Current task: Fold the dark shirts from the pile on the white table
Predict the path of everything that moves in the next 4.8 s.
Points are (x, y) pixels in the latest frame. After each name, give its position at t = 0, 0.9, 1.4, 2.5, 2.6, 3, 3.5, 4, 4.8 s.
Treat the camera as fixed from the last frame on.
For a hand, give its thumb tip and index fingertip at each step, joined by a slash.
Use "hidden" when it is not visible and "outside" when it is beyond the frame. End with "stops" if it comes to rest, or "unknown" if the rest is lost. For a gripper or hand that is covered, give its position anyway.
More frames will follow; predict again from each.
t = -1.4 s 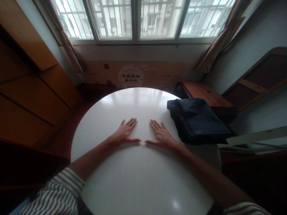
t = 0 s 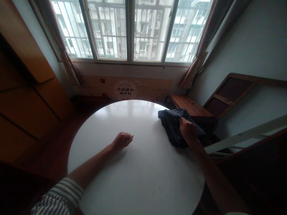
gray-blue shirt: (178, 122) (142, 148) hidden (109, 128) (109, 128) (109, 128) (109, 128) hidden hidden
navy shirt: hidden (183, 124) (183, 124) (151, 135) (148, 129) (123, 110) (114, 123) hidden hidden
plain black shirt: hidden hidden hidden (186, 127) (186, 127) (180, 128) (164, 134) (131, 114) (122, 132)
black polo shirt with white-striped sleeves: hidden hidden hidden hidden hidden hidden (184, 131) (184, 131) (154, 142)
left hand: (133, 137)/(125, 142) (137, 145)/(139, 144) unknown
right hand: (181, 120)/(179, 121) (154, 130)/(153, 133) (171, 126)/(178, 124) (164, 125)/(162, 128) (168, 123)/(168, 124) (175, 129)/(178, 128) (156, 135)/(154, 137) (171, 128)/(175, 126) (156, 134)/(155, 134)

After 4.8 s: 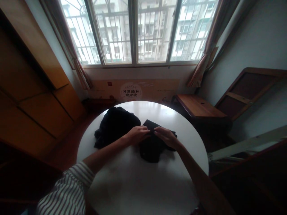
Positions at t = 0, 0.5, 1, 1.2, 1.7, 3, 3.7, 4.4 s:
plain black shirt: (116, 124) (116, 124) (116, 124) (116, 124) (110, 130) (111, 118) stops
black polo shirt with white-striped sleeves: (155, 141) (138, 132) (124, 125) (118, 122) (117, 120) (115, 111) stops
right hand: (155, 133)/(154, 133) (167, 122)/(166, 122) (160, 125)/(159, 126) (153, 130)/(153, 128) (126, 138)/(128, 118) (157, 137)/(161, 143) (157, 137)/(156, 134) (144, 150)/(146, 131)

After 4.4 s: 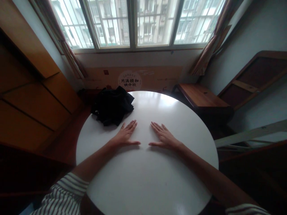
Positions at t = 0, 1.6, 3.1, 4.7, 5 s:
black polo shirt with white-striped sleeves: (114, 104) (117, 104) (154, 122) (147, 136) (160, 122)
left hand: (139, 144)/(138, 123) (124, 104)/(121, 105) (120, 118)/(122, 118) (108, 94)/(110, 92) (127, 92)/(128, 91)
right hand: (149, 145)/(149, 124) (157, 129)/(153, 129) (173, 116)/(176, 114) unknown

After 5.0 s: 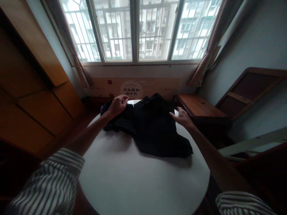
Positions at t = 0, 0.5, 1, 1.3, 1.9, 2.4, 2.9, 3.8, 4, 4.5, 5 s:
black polo shirt with white-striped sleeves: (156, 128) (154, 130) (150, 153) (150, 157) (148, 156) (148, 156) (148, 156) (147, 155) (147, 156) (148, 153) (148, 153)
left hand: (127, 101)/(129, 100) (140, 148)/(145, 143) (121, 128)/(124, 127) (131, 148)/(128, 141) (123, 121)/(125, 115) (117, 120)/(119, 116) (112, 118)/(113, 118) (125, 114)/(126, 111) (143, 122)/(142, 119) (146, 118)/(143, 114) (146, 118)/(144, 113)
right hand: (169, 112)/(174, 108) (181, 149)/(180, 144) (170, 173)/(165, 161) (172, 209)/(161, 176) (149, 155)/(146, 140) (150, 185)/(142, 158) (151, 161)/(146, 147) unknown

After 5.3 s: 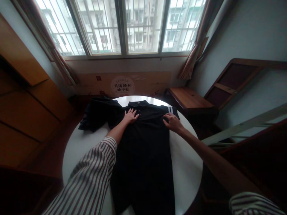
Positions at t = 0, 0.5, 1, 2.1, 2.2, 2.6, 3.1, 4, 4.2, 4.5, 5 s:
black polo shirt with white-striped sleeves: (143, 152) (143, 152) (143, 152) (142, 142) (142, 143) (141, 145) (142, 152) (142, 152) (143, 148) stops
left hand: (139, 115)/(136, 110) (136, 112)/(135, 108) (136, 110)/(135, 107) (117, 188)/(125, 182) (113, 184)/(122, 179) (101, 192)/(106, 190) (90, 200)/(98, 202) (68, 204)/(83, 198) (77, 202)/(83, 203) (119, 141)/(121, 142) (137, 113)/(136, 109)
right hand: (164, 120)/(162, 118) (146, 117)/(147, 112) (147, 126)/(144, 121) (178, 170)/(171, 166) (179, 168)/(171, 165) (179, 176)/(170, 165) (200, 195)/(183, 189) (214, 204)/(195, 198) (199, 203)/(191, 192) (157, 137)/(155, 135) (140, 111)/(142, 108)

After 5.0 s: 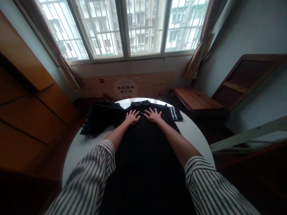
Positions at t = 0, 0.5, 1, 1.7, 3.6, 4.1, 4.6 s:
right hand: (143, 115)/(145, 111) (154, 113)/(155, 109) (163, 113)/(169, 110) (120, 175)/(116, 157) unknown

